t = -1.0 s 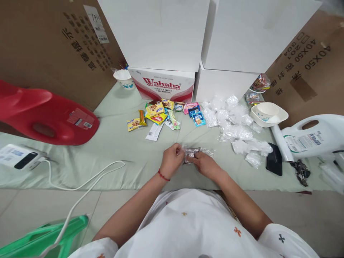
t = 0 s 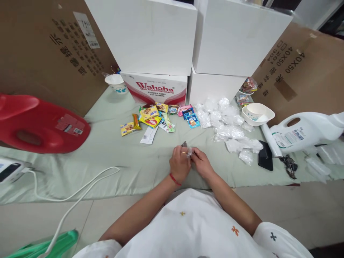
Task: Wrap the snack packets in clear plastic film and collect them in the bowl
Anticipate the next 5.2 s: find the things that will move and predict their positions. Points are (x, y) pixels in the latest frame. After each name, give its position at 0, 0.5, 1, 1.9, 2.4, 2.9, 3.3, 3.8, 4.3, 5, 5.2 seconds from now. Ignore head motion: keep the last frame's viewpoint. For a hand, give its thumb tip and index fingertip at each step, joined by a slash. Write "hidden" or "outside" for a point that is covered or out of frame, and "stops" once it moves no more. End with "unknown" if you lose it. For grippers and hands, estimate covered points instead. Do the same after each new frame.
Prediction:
brown snack packet: (187, 150) (190, 156) (280, 113) (261, 116) stops
clear plastic film sheet: (188, 152) (191, 155) (280, 113) (260, 114) hidden hidden hidden hidden hidden hidden hidden
clear plastic film sheet: hidden hidden hidden hidden hidden hidden (192, 150) (187, 149) (184, 148) (189, 157) (186, 156)
left hand: (186, 154)/(188, 153) (179, 157)/(178, 149) (161, 172)/(165, 170) (161, 172)/(165, 171) (161, 172)/(165, 172) (161, 172)/(165, 172) (179, 153)/(181, 154) (182, 149)/(179, 150) (178, 151)/(175, 154) (174, 151)/(172, 154) (188, 158)/(185, 158)
right hand: (190, 153)/(187, 155) (196, 155)/(194, 155) (283, 111)/(283, 111) (215, 124)/(213, 122) (250, 109)/(252, 109) (253, 102)/(256, 102) (196, 144)/(197, 147) (191, 154)/(193, 154) (195, 152)/(197, 152) (195, 154)/(196, 158) (195, 153)/(194, 156)

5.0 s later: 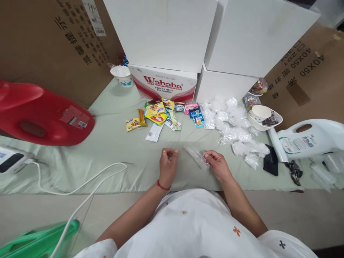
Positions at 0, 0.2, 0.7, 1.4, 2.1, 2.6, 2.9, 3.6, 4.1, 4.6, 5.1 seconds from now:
clear plastic film sheet: (197, 157) (192, 156) (197, 154) (196, 154) (189, 161) (194, 151) (194, 153) (203, 155) (197, 155) (195, 163) (182, 155)
left hand: (182, 151)/(179, 153) (196, 159)/(192, 158) (180, 151)/(179, 154) (181, 158)/(181, 157) (170, 165)/(171, 163) (164, 181)/(165, 190) (164, 146)/(171, 157) (177, 154)/(173, 152) (188, 160)/(185, 161) (179, 153)/(179, 156) (184, 149)/(185, 138)
right hand: (203, 155)/(203, 158) (203, 154)/(202, 157) (221, 153)/(220, 154) (209, 151)/(209, 152) (204, 158)/(200, 146) (210, 142)/(210, 146) (209, 144)/(207, 146) (220, 138)/(220, 143) (207, 135)/(207, 143) (209, 122)/(208, 121) (205, 117)/(206, 117)

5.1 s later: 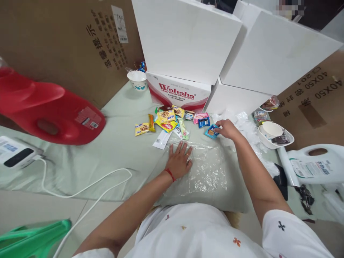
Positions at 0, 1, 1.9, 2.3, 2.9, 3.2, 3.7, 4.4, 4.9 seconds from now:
clear plastic film sheet: (203, 172) (203, 172) (203, 172) (203, 172) (203, 172) (203, 172) (194, 168) (189, 163) (182, 161)
white snack packet: (162, 138) (162, 138) (162, 138) (160, 143) (197, 153) (192, 161) stops
white snack packet with orange print: (178, 131) (180, 132) (193, 162) (191, 164) (191, 164) hidden hidden hidden hidden
left hand: (191, 161)/(193, 148) (195, 162)/(193, 149) (179, 153)/(184, 142) (183, 156)/(188, 148) (179, 157)/(186, 144) (175, 156)/(184, 147) (168, 207)/(181, 196) (171, 181)/(171, 175) (176, 183)/(178, 184)
right hand: (215, 130)/(216, 129) (187, 128)/(190, 122) (194, 157)/(190, 151) (164, 140)/(159, 140) (199, 160)/(193, 148) (201, 172)/(196, 158) (217, 183)/(211, 181) (205, 146)/(203, 148) (204, 144)/(204, 146)

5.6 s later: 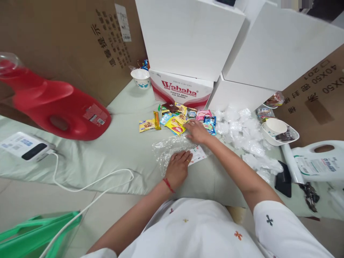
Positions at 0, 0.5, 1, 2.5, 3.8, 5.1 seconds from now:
clear plastic film sheet: (175, 148) (175, 148) (194, 156) (199, 158) (222, 167) (285, 130)
white snack packet: (196, 154) (196, 154) (189, 157) (194, 156) (209, 165) (282, 131)
left hand: (186, 163)/(195, 156) (186, 162)/(194, 156) (174, 166)/(181, 167) (186, 155)/(188, 154) (213, 168)/(212, 162) (184, 174)/(188, 172)
right hand: (189, 135)/(184, 126) (187, 139)/(184, 136) (201, 164)/(188, 163) (208, 152)/(211, 148) (215, 170)/(212, 169) (293, 129)/(299, 128)

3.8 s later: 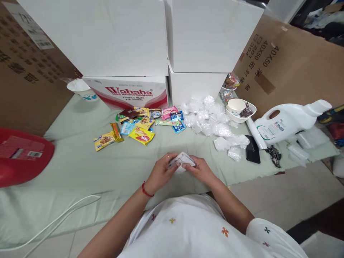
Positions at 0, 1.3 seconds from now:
clear plastic film sheet: (182, 161) (243, 107)
white snack packet: (182, 161) (243, 107)
left hand: (181, 163)/(181, 156) (157, 179)/(162, 175)
right hand: (183, 164)/(183, 164) (249, 104)/(254, 102)

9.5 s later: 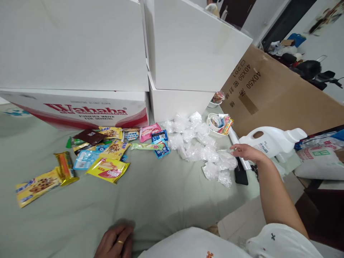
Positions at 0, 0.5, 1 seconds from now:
white square bowl: (218, 126) (216, 116) (216, 110)
red and yellow snack packet in film: (225, 125) (222, 114) (221, 107)
right hand: (232, 151)/(234, 149) (222, 121)/(222, 123) (221, 114)/(222, 116)

